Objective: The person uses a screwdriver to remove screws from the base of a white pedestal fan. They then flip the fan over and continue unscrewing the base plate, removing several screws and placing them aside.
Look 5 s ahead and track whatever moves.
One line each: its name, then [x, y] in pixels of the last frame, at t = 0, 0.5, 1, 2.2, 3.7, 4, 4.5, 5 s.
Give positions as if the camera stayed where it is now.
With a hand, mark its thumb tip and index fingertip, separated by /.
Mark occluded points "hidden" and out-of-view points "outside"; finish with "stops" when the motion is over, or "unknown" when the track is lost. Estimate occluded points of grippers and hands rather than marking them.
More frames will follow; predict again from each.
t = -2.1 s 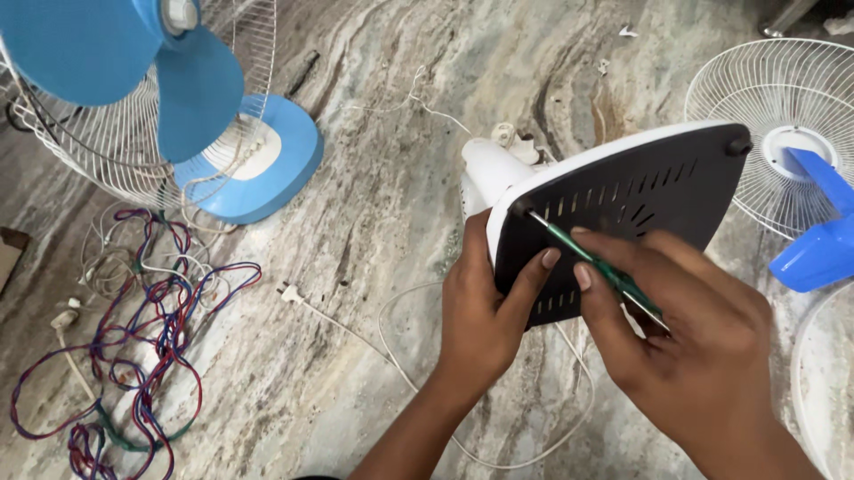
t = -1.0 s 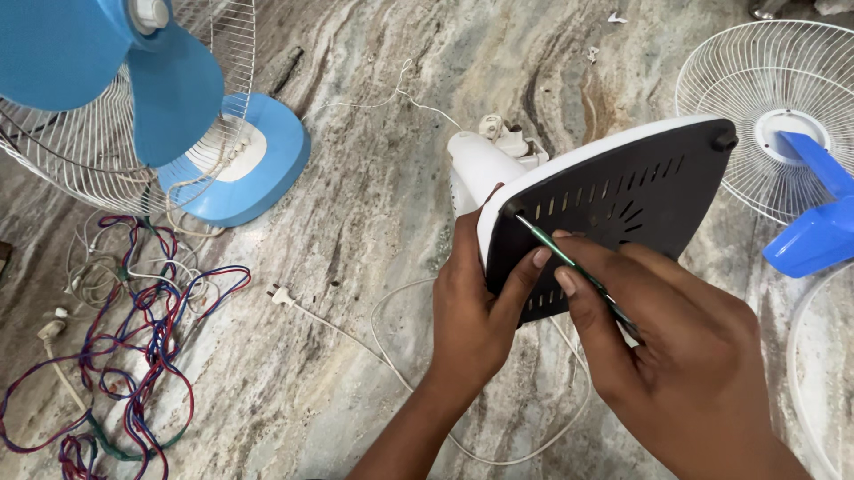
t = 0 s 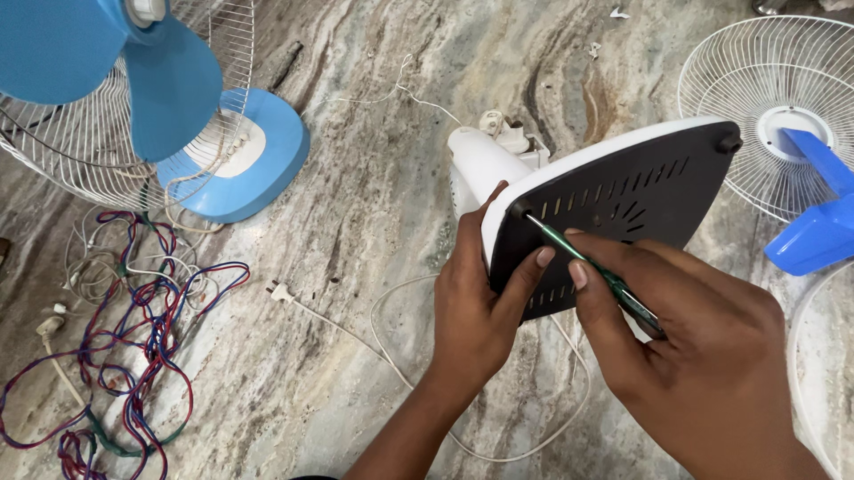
white fan body with black base plate: [599, 203] [593, 202] [604, 207] [605, 209] [581, 202] [571, 202] stops
green screwdriver: [599, 272] [588, 269] [595, 269] [573, 241] [565, 245] [561, 245] [543, 241] [558, 253]
left hand: [546, 250]/[506, 194] [539, 249]/[503, 199] [518, 237]/[504, 183] [510, 234]/[513, 205] [487, 228]/[495, 211] stops
right hand: [578, 278]/[578, 234] [579, 286]/[575, 256] [587, 282]/[591, 273] [622, 287]/[594, 233] [578, 255]/[569, 235] [565, 254]/[563, 233] [554, 274]/[544, 247] [559, 266]/[556, 236]

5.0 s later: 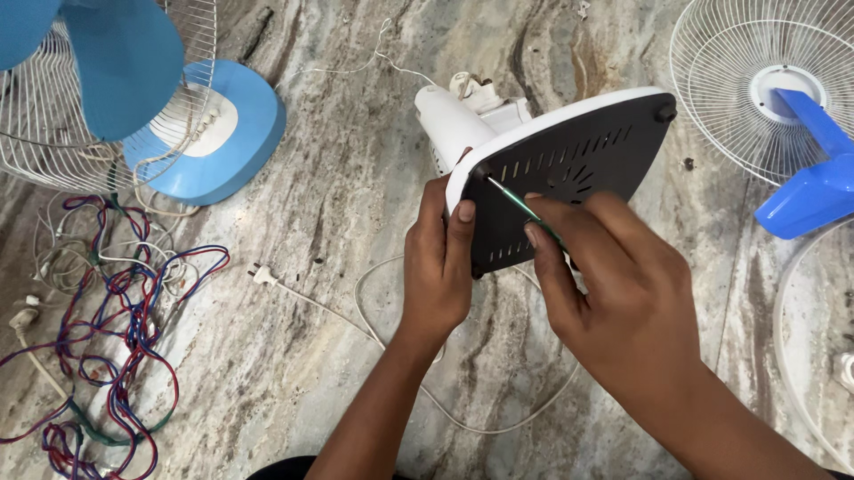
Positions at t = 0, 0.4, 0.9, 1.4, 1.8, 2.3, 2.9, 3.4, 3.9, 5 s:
green screwdriver: [538, 221] [540, 226] [533, 208] [545, 219] [552, 209] [554, 211] [566, 230] [554, 226] [630, 207] [594, 224]
black rubber foot with screw: [480, 172] [479, 172] [479, 171] [483, 174] [483, 173] [484, 175] [484, 177] [480, 176] [494, 181] [537, 197]
left hand: [468, 195]/[475, 181] [464, 195]/[472, 184] [462, 197]/[468, 167] [465, 197]/[474, 175] [468, 200]/[471, 159] [467, 199]/[475, 165] [467, 199]/[472, 162] [459, 200]/[472, 184] [474, 205]/[473, 163] [508, 219]/[492, 168]
right hand: [538, 235]/[535, 204] [530, 239]/[532, 196] [545, 231]/[545, 205] [561, 224]/[554, 176] [569, 224]/[566, 187] [557, 227]/[555, 192] [557, 239]/[573, 207] [561, 250]/[551, 231] [614, 196]/[607, 198] [537, 210]/[558, 192]

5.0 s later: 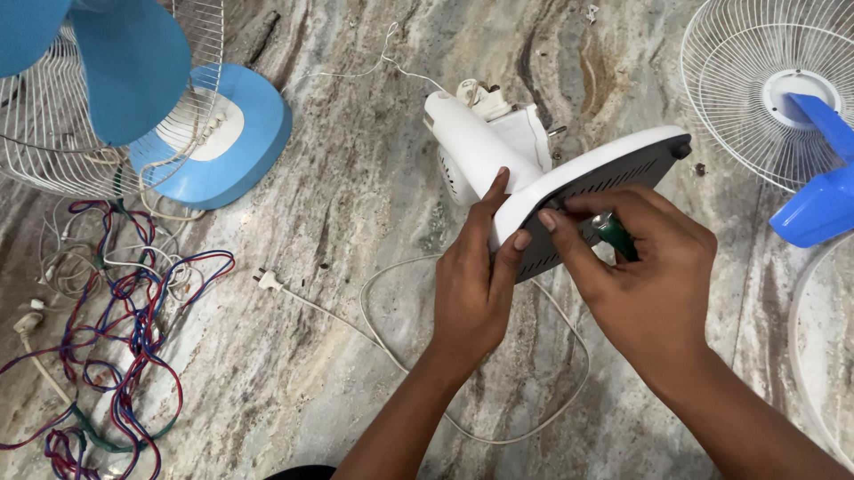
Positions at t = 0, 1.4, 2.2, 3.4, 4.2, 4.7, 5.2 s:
green screwdriver: [611, 233] [619, 242] [626, 236] [625, 237] [623, 243] [624, 237] [652, 228]
right hand: [552, 218]/[574, 201] [552, 227]/[568, 199] [551, 228]/[574, 205] [554, 224]/[569, 211] [552, 231]/[573, 202] [556, 229]/[576, 204] [570, 223]/[585, 199]

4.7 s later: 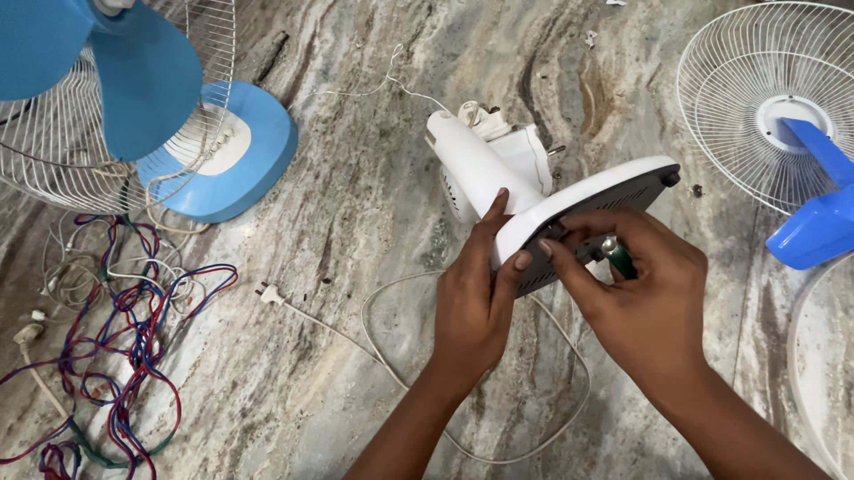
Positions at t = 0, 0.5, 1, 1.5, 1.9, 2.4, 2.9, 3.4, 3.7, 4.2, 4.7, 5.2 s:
white fan body with black base plate: [558, 204] [557, 203] [562, 210] [553, 215] [546, 216] [544, 212] [541, 208] [509, 195] [492, 189] [479, 190] [462, 192] [478, 183]
green screwdriver: [619, 257] [646, 249] [811, 207] outside outside outside outside [839, 324] outside outside outside [788, 244]
black rubber foot with screw: [554, 231] [566, 224] [705, 170] outside outside outside outside outside outside outside outside hidden
left hand: [525, 250]/[505, 194] [516, 244]/[498, 192] [516, 240]/[500, 189] [511, 247]/[499, 203] [498, 246]/[489, 208] [497, 242]/[488, 205] [473, 233]/[480, 219] [425, 224]/[440, 215] [411, 222]/[424, 212] [411, 219]/[413, 207] [388, 229]/[388, 213] [399, 220]/[393, 205]
right hand: [554, 248]/[573, 225] [567, 243]/[581, 221] [724, 183]/[713, 161] outside outside outside outside [791, 332]/[784, 321] outside outside outside [835, 212]/[775, 228]

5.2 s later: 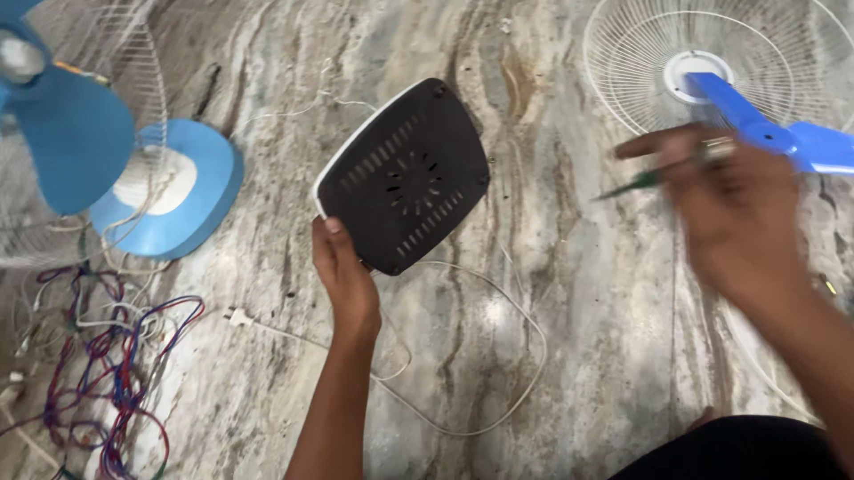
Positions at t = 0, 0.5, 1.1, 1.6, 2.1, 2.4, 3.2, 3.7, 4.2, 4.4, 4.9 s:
white fan body with black base plate: [404, 176] [398, 183] [382, 164] [391, 171] [394, 168] [394, 169] [396, 172] [394, 168] [393, 165] [391, 165] [392, 156]
green screwdriver: [654, 177] [486, 255] [457, 255] [449, 262] [444, 262] [445, 267] [436, 268] [419, 264] [434, 278] [439, 268] [441, 266]
left hand: [333, 225]/[332, 212] [353, 220]/[346, 198] [328, 212]/[330, 194] [342, 217]/[343, 201] [346, 216]/[350, 198] [346, 215]/[350, 200] [352, 215]/[351, 197] [351, 217]/[352, 199] [345, 215]/[349, 201] stops
right hand: [677, 143]/[645, 166] [474, 255]/[465, 253] [447, 264]/[435, 245] [440, 267]/[428, 252] [435, 259]/[446, 273] [432, 264]/[435, 264] [432, 270]/[439, 278] [423, 272]/[416, 256] [425, 283]/[416, 269] [429, 274]/[425, 255] [429, 274]/[425, 256]

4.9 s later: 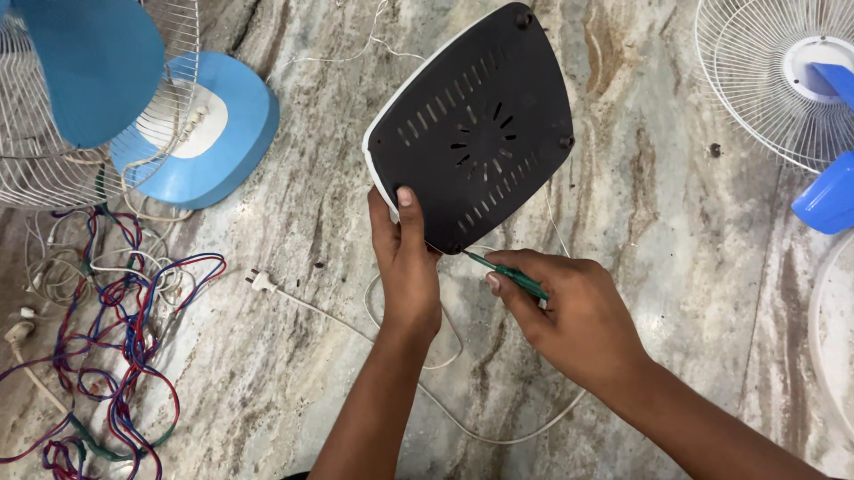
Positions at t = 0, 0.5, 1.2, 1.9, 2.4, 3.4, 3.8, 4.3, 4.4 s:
green screwdriver: [510, 275] [503, 272] [487, 267] [506, 275] [513, 270] [493, 270] [499, 274] [488, 273] [488, 267]
right hand: [494, 282]/[491, 258] [492, 272]/[488, 263] [506, 302]/[496, 287] [495, 283]/[486, 259] [500, 266]/[484, 263] [496, 282]/[489, 259] [491, 283]/[491, 270] [492, 282]/[474, 285] [496, 281]/[485, 260]

